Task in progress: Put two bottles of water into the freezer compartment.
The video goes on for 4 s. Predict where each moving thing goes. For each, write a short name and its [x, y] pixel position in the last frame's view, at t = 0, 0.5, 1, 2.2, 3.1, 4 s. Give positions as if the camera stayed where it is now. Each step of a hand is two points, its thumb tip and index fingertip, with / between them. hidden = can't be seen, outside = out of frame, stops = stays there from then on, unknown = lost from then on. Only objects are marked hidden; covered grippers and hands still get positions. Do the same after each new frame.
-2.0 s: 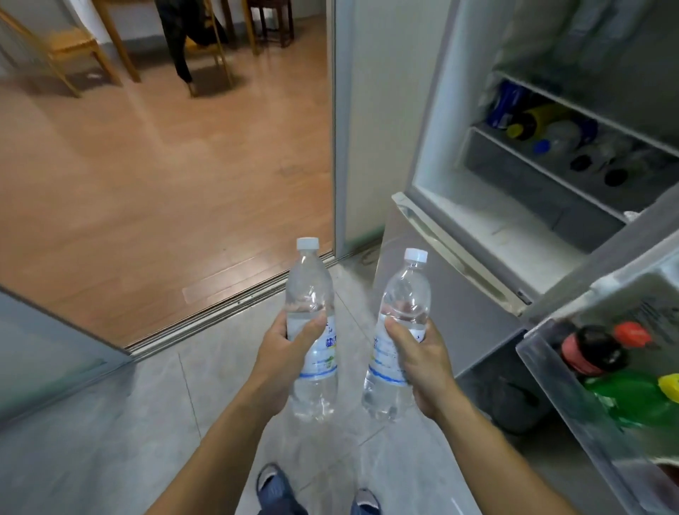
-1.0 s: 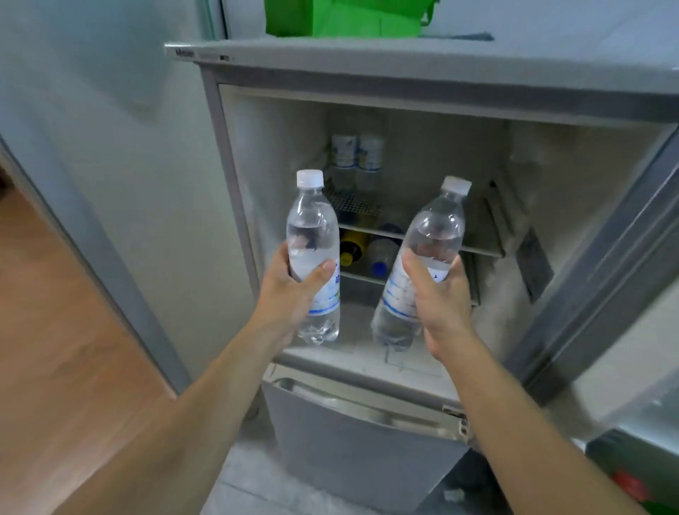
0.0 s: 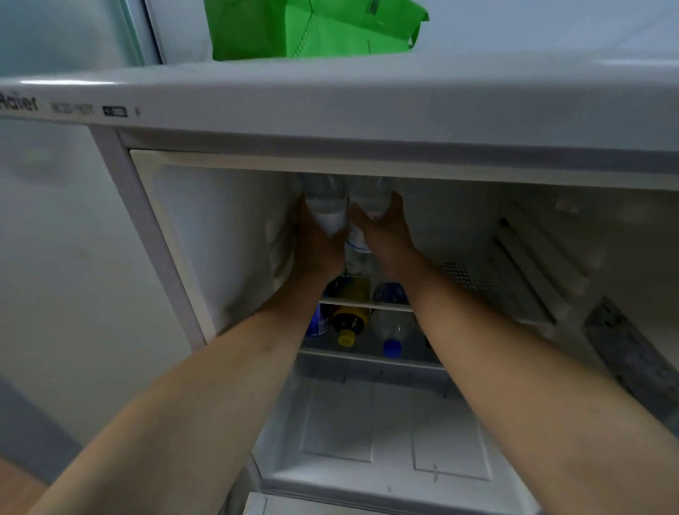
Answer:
clear water bottle with pale label: [327, 212] [327, 209] [324, 204] [327, 246] hidden hidden
clear water bottle with pale label: [368, 212] [364, 210] [361, 203] [370, 245] hidden hidden
left hand: [344, 224]/[304, 198] [335, 217]/[317, 196] [335, 231]/[310, 205] [428, 423]/[424, 390] outside outside
right hand: [350, 206]/[373, 194] [348, 230]/[373, 216] [351, 226]/[372, 208] [472, 435]/[473, 429] unknown

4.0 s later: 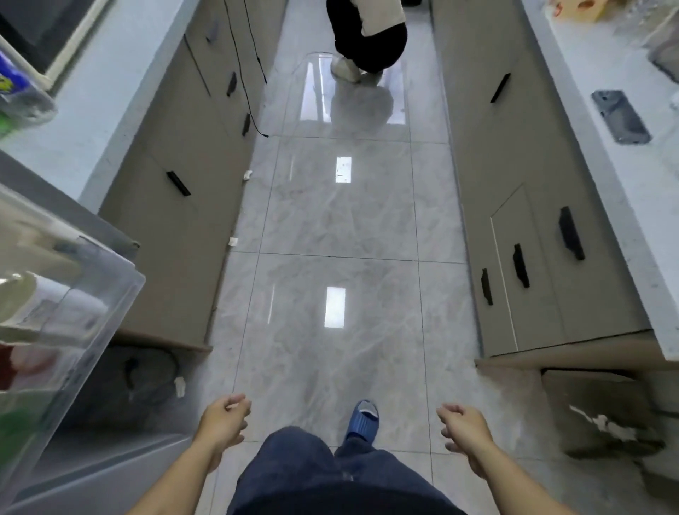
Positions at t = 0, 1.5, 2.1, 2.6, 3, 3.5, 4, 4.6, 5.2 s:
clear water bottle with blue and yellow label: hidden outside outside outside outside outside outside [4, 174] [113, 180]
clear water bottle with blue and yellow label: hidden outside outside outside outside outside outside [7, 123] [109, 113]
left hand: [246, 403]/[244, 402] [230, 221]/[232, 223] [140, 188]/[132, 183] outside outside outside outside [16, 118]/outside [67, 116]/[100, 143]
right hand: [440, 414]/[438, 413] [282, 137]/[286, 138] [108, 110]/[106, 111] outside outside outside outside [11, 115]/outside [78, 75]/[91, 98]

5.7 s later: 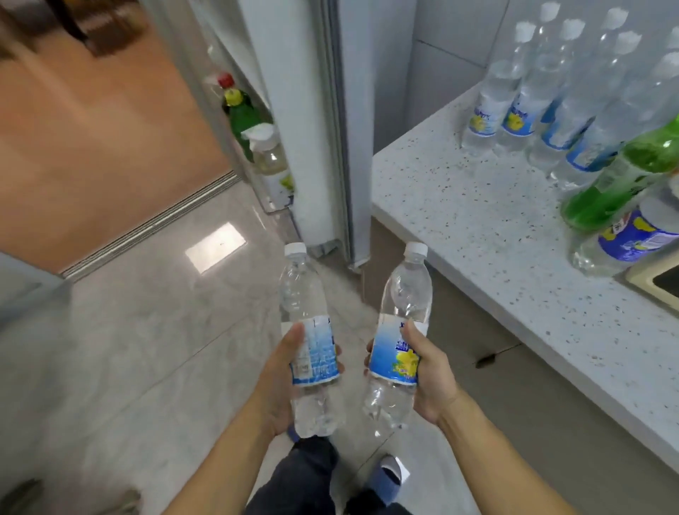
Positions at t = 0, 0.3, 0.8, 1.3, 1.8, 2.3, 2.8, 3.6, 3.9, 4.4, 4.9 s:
clear water bottle with blue and yellow label: [309, 340] [205, 361] [27, 337] [28, 227] [74, 134] [109, 44] outside outside outside outside outside
clear water bottle with blue and yellow label: [399, 334] [290, 333] [115, 305] [94, 211] [117, 124] [133, 50] outside outside outside outside outside
left hand: [307, 325]/[333, 341] [185, 342]/[222, 352] outside/[42, 323] outside/[49, 220] [61, 115]/[86, 132] [97, 30]/[126, 50] outside outside outside outside outside
right hand: [401, 328]/[373, 344] [268, 334]/[267, 348] [78, 306]/[100, 313] [64, 202]/[84, 217] [103, 116]/[113, 130] [120, 44]/[146, 61] outside outside outside outside outside

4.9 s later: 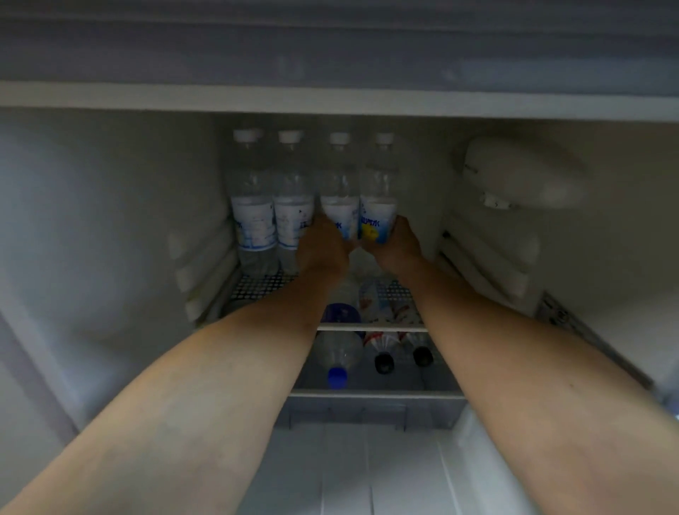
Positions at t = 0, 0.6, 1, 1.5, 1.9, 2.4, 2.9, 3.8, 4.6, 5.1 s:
left hand: [356, 236]/[329, 223] [358, 247]/[330, 222] [347, 252]/[331, 231] [355, 262]/[362, 284] outside unknown
right hand: [353, 238]/[374, 224] [364, 251]/[385, 230] [380, 248]/[393, 236] [424, 285]/[426, 304] outside unknown

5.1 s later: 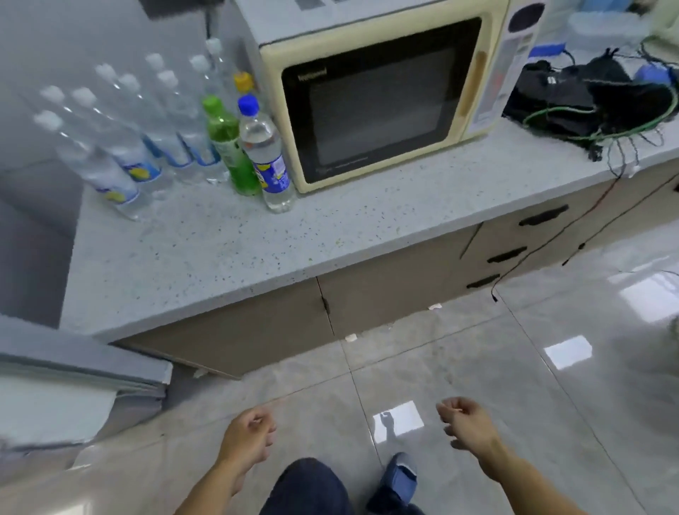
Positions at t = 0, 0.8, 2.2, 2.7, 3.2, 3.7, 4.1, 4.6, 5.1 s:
clear water bottle with pale lemon label: [98, 172] [98, 172] [159, 226] [167, 233] [175, 271] [212, 445] outside outside outside
clear water bottle with blue and yellow label: [192, 127] [192, 127] [215, 198] [236, 204] [243, 226] [245, 365] outside outside outside
left hand: [266, 417]/[273, 418] [122, 193]/[109, 191] [136, 180]/[114, 175] [183, 226]/[143, 219] [165, 244]/[166, 249] [155, 452]/[199, 414] outside outside outside
right hand: [438, 410]/[444, 418] [160, 149]/[163, 134] [175, 168]/[170, 152] [207, 227]/[221, 190] [220, 216]/[221, 217] [219, 362]/[220, 383] outside outside outside

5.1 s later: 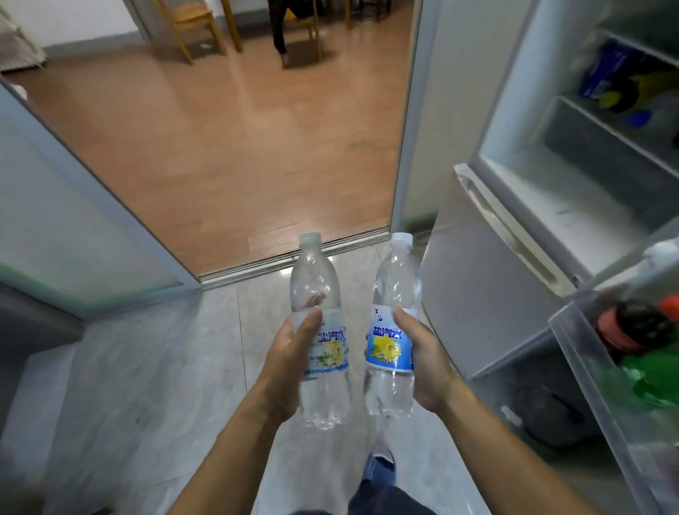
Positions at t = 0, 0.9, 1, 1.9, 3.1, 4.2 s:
clear water bottle with pale lemon label: [319, 332] [434, 118] [466, 106] outside outside hidden
clear water bottle with blue and yellow label: [394, 325] [465, 107] [500, 88] outside outside outside
left hand: [320, 313]/[326, 304] [442, 106]/[449, 114] [471, 93]/[481, 102] outside outside outside
right hand: [391, 311]/[369, 320] [474, 135]/[479, 150] [510, 122]/[516, 137] outside outside outside

